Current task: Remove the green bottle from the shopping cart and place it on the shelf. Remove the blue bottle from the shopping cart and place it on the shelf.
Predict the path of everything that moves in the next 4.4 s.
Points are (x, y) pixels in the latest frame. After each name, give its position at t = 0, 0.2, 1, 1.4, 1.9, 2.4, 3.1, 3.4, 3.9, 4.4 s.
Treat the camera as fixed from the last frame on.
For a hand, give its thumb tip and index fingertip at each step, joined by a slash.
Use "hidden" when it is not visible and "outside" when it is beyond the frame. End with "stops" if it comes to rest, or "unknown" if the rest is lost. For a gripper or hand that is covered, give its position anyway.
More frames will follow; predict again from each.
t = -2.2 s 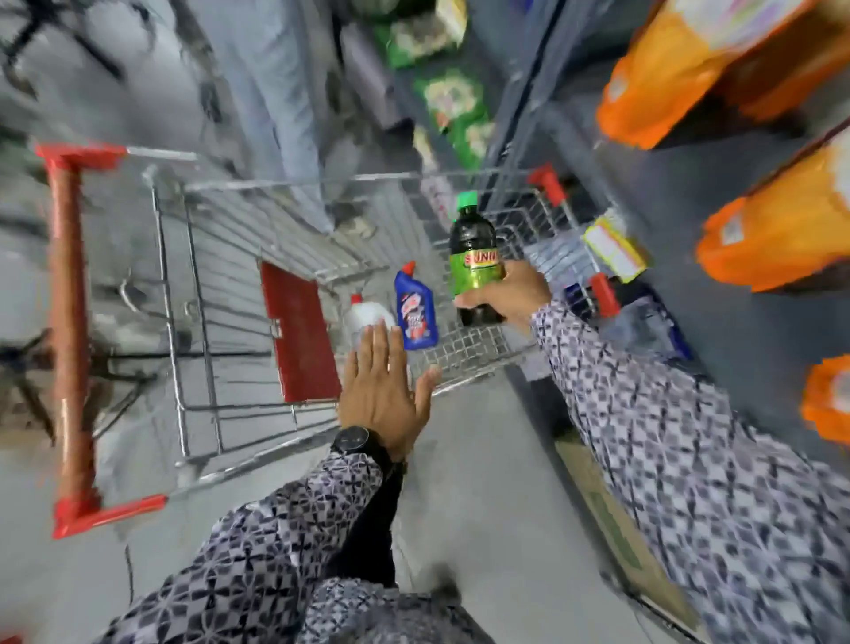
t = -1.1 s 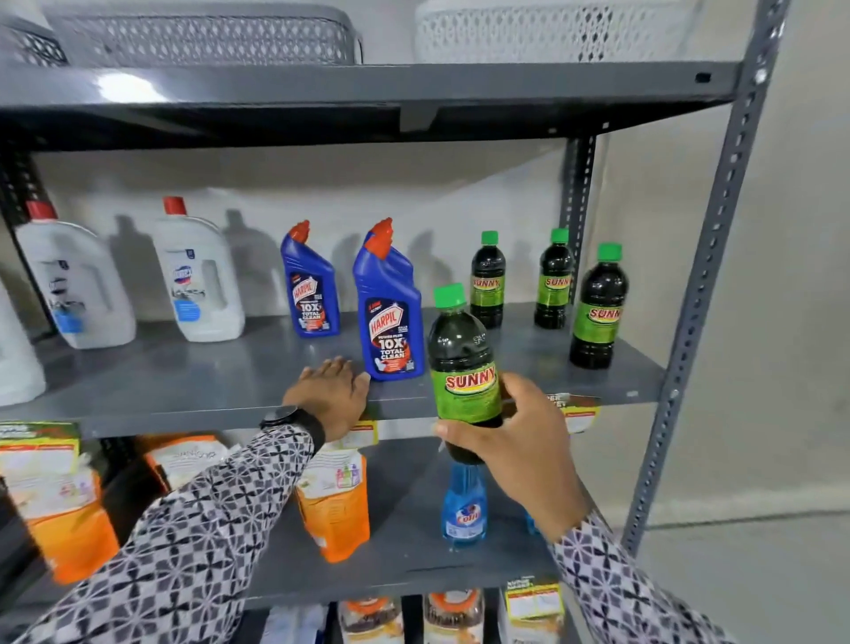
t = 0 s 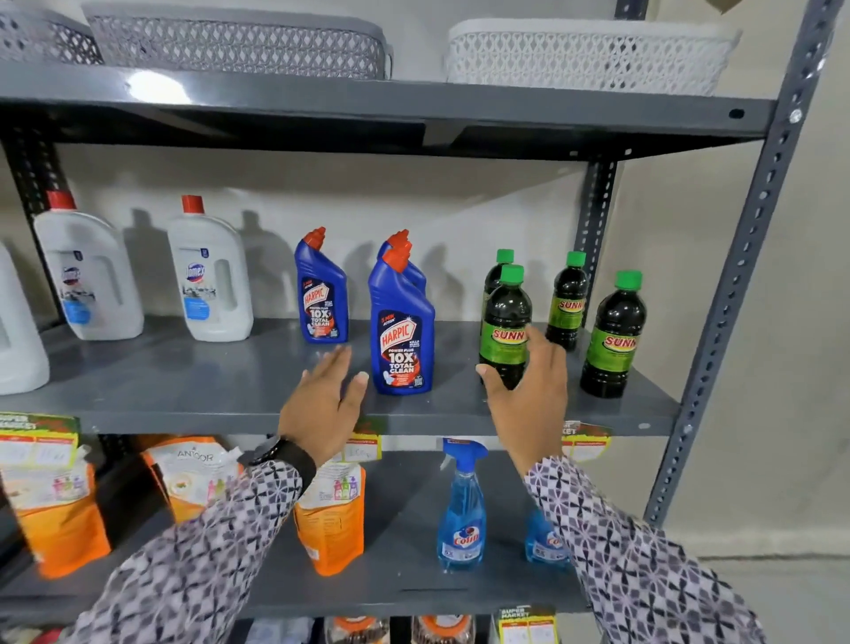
blue Harpic bottle with red cap: outside outside outside outside outside (253, 504) (304, 374) (290, 321) (296, 312) (292, 320)
left hand: (362, 376)/(347, 345) (278, 456)/(266, 410) outside outside outside (196, 577)/(188, 513) (264, 420)/(261, 369) (263, 348)/(260, 320) (255, 348)/(251, 318) outside
right hand: (482, 367)/(528, 331) (360, 446)/(372, 396) outside outside outside (263, 574)/(253, 545) (316, 419)/(329, 393) (298, 347)/(311, 338) (293, 352)/(322, 324) outside/(5, 629)

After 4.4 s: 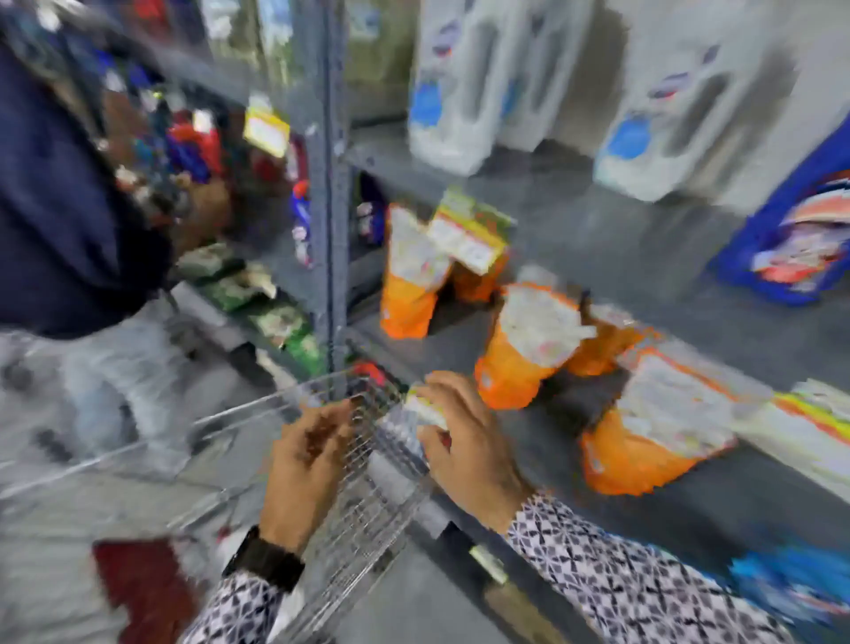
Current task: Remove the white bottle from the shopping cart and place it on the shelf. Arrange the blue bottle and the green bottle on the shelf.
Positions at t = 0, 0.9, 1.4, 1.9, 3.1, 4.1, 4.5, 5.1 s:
blue Harpic bottle with red cap: (800, 226) (800, 226) (800, 226) (800, 226) (800, 226) (800, 226) (800, 226) (840, 231)
white Domex bottle with red cap: hidden (245, 582) (268, 533) (496, 444) (685, 136) (634, 123) (625, 114) (625, 114)
left hand: (346, 431)/(356, 413) (238, 585)/(241, 578) (260, 539)/(259, 530) (476, 454)/(476, 416) (620, 153)/(641, 111) (553, 199)/(573, 149) (639, 220)/(677, 205) (769, 279)/(790, 247)
right hand: (427, 424)/(417, 390) (268, 584)/(272, 578) (285, 534)/(304, 535) (535, 470)/(534, 466) (708, 189)/(751, 147) (608, 224)/(638, 186) (793, 272)/outside (802, 305)/outside

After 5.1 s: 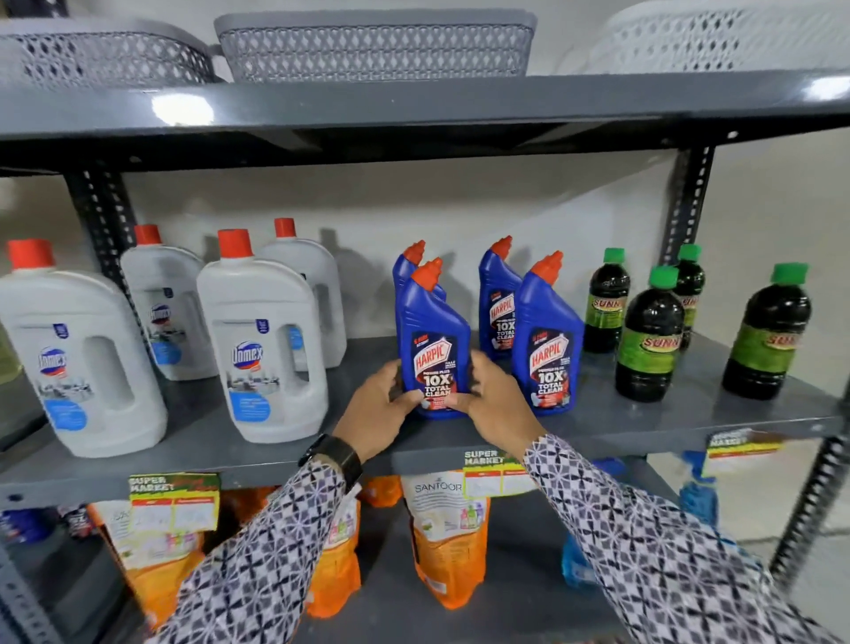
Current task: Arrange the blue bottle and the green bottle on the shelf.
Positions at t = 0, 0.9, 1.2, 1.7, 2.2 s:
dark Sunny bottle with green cap and label: (651, 337) (651, 337) (651, 337) (674, 336) (687, 340)
left hand: (418, 396)/(417, 368) (403, 415)/(408, 386) (640, 392)/(622, 359) (677, 366)/(661, 336) (685, 373)/(662, 336)
right hand: (445, 399)/(452, 360) (565, 417)/(564, 375) (671, 383)/(685, 338) (678, 378)/(675, 338) (694, 386)/(689, 336)

